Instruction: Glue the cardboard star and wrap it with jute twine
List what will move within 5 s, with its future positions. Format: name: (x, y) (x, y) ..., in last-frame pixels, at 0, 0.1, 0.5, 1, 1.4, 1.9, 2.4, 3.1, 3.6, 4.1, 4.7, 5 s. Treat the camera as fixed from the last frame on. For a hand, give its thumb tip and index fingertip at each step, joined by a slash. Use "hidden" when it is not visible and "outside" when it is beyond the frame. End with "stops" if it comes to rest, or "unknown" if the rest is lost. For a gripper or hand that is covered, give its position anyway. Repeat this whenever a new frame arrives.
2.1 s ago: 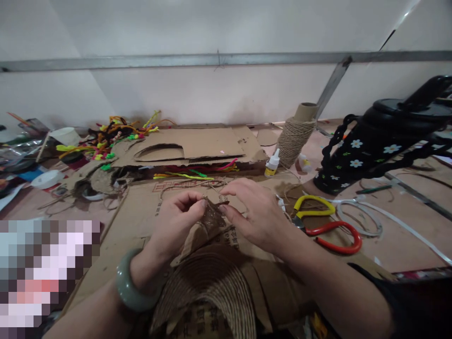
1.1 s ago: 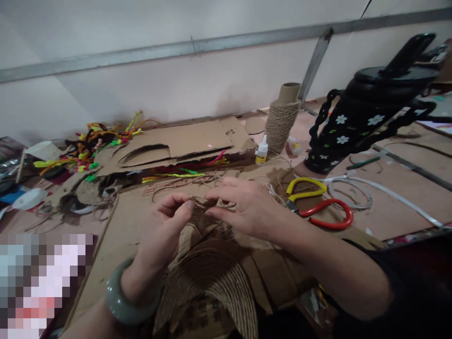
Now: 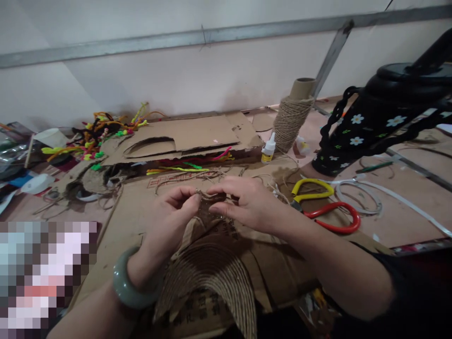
twine-covered cardboard star: (206, 211) (208, 212) (211, 210) (215, 213) (216, 218) (216, 218) (216, 217) (219, 216) (220, 216) (221, 218) (227, 221) (223, 219)
jute twine strand: (212, 196) (211, 198) (212, 198) (215, 203) (215, 205) (214, 207) (214, 206) (216, 206) (221, 204) (222, 208) (225, 210) (220, 203)
left hand: (201, 195)/(200, 198) (203, 196)/(201, 198) (207, 198)/(207, 198) (213, 202)/(214, 207) (209, 199)/(216, 207) (216, 214)/(216, 212) (215, 210)/(214, 211) (214, 210)/(214, 213) (213, 211)/(213, 217) (212, 214)/(214, 219) (220, 217)/(223, 228) (220, 212)/(222, 219)
right hand: (210, 205)/(204, 196) (211, 203)/(206, 198) (219, 200)/(214, 205) (223, 207)/(218, 214) (226, 209)/(222, 217) (226, 210)/(221, 218) (223, 209)/(219, 213) (223, 207)/(217, 207) (229, 206)/(224, 204) (229, 204)/(229, 208) (229, 209)/(229, 215) (224, 199)/(220, 204)

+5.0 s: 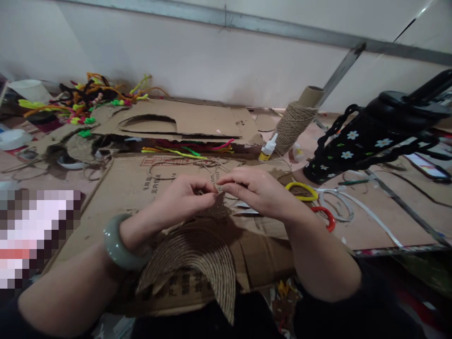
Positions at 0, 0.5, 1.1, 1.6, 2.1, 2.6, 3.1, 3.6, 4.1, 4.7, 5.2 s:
twine-covered cardboard star: (219, 204) (213, 193) (211, 186) (211, 186) (213, 188) (217, 190) (218, 195) (219, 197) (213, 198) stops
jute twine strand: (218, 189) (216, 177) (213, 174) (211, 173) (214, 177) (217, 179) (217, 183) (219, 184) (215, 185) (215, 190) (218, 188)
left hand: (217, 197)/(217, 205) (211, 184)/(209, 189) (206, 181)/(206, 184) (207, 180)/(208, 183) (211, 182)/(211, 184) (212, 184)/(212, 188) (215, 188)/(214, 191) (217, 186)/(218, 194) (210, 183)/(205, 192) (215, 192)/(213, 197) (212, 191)/(212, 198)
right hand: (223, 186)/(217, 190) (224, 178)/(217, 180) (222, 180)/(216, 178) (222, 183)/(215, 179) (222, 179)/(221, 181) (224, 180)/(221, 184) (223, 184)/(220, 187) (226, 188)/(225, 193) (221, 186)/(214, 186) (223, 194)/(216, 195) (225, 186)/(220, 187)

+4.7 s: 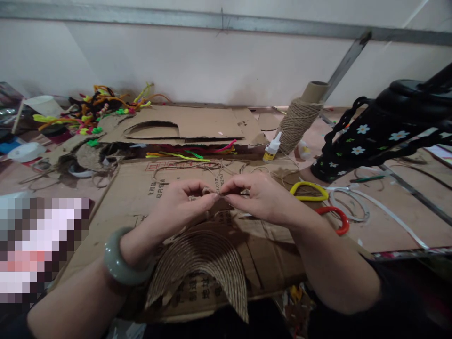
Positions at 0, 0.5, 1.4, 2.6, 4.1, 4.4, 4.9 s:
left hand: (219, 196)/(217, 201) (215, 194)/(216, 201) (215, 193)/(213, 200) (219, 209)/(220, 216) (216, 193)/(216, 197) (220, 194)/(219, 197) (216, 192)/(213, 199)
right hand: (227, 197)/(220, 199) (229, 189)/(224, 190) (223, 192)/(221, 188) (226, 200)/(224, 206) (225, 187)/(223, 189) (228, 190)/(227, 195) (221, 193)/(219, 196)

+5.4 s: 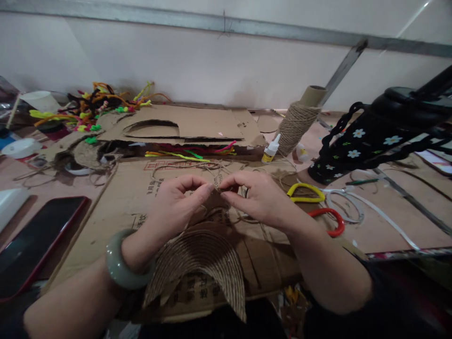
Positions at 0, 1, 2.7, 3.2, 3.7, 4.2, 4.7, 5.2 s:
twine-covered cardboard star: (215, 200) (218, 200) (215, 196) (194, 181) (206, 189) (207, 187) (206, 185) (197, 183)
jute twine strand: (218, 188) (220, 190) (223, 171) (204, 157) (214, 162) (209, 168) (205, 172) (199, 167)
left hand: (212, 185)/(211, 193) (214, 191)/(212, 199) (213, 185)/(211, 191) (193, 165)/(191, 167) (204, 171)/(201, 175) (207, 178)/(204, 182) (206, 176)/(205, 182) (195, 171)/(196, 178)
right hand: (225, 193)/(218, 191) (226, 189)/(226, 191) (233, 176)/(227, 170) unknown

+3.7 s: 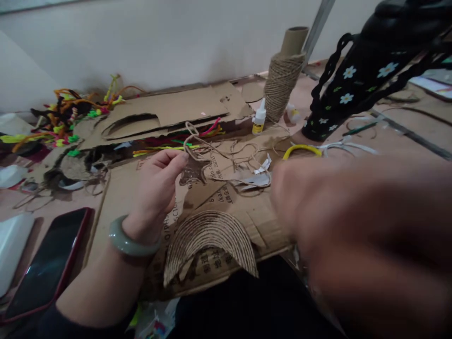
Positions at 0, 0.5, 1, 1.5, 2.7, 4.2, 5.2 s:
twine-covered cardboard star: (194, 170) (195, 168) (193, 167) (183, 167) (197, 172) (203, 178) (200, 176)
jute twine strand: (196, 141) (192, 148) (189, 153) (181, 150) (216, 189) (219, 195) (217, 194)
left hand: (188, 153)/(186, 157) (191, 159)/(190, 164) (191, 158)/(192, 165) (178, 155)/(181, 162) (192, 162)/(193, 168) (201, 170)/(202, 175) (194, 164)/(194, 169)
right hand: (260, 168)/(231, 194) (191, 144)/(188, 149) (197, 152)/(196, 154) (194, 167)/(182, 155) (199, 155)/(193, 157) (201, 163)/(203, 169) (202, 164)/(202, 166)

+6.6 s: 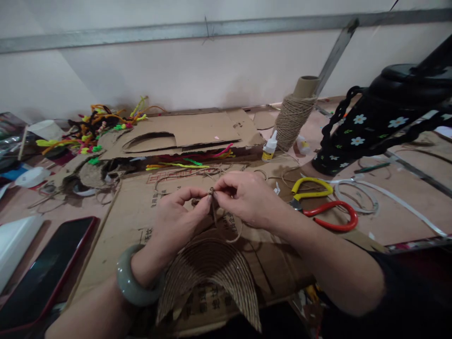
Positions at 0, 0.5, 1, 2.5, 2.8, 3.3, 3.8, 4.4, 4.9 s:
twine-covered cardboard star: (213, 204) (213, 204) (213, 205) (211, 203) (212, 205) (214, 206) (214, 205) (204, 197) (205, 195)
jute twine strand: (227, 228) (225, 228) (231, 223) (228, 210) (228, 211) (229, 215) (229, 212) (208, 192) (208, 190)
left hand: (209, 197)/(209, 198) (209, 196)/(209, 198) (209, 193)/(212, 199) (205, 191)/(203, 195) (207, 193)/(205, 198) (208, 196)/(208, 199) (208, 194)/(207, 198) (199, 185)/(196, 189) (197, 184)/(194, 189)
right hand: (219, 192)/(217, 197) (218, 192)/(214, 197) (219, 191)/(216, 196) (219, 185)/(220, 186) (215, 192)/(216, 191) (217, 190)/(218, 195) (216, 188)/(218, 193) (215, 199)/(222, 196) (221, 192)/(225, 196)

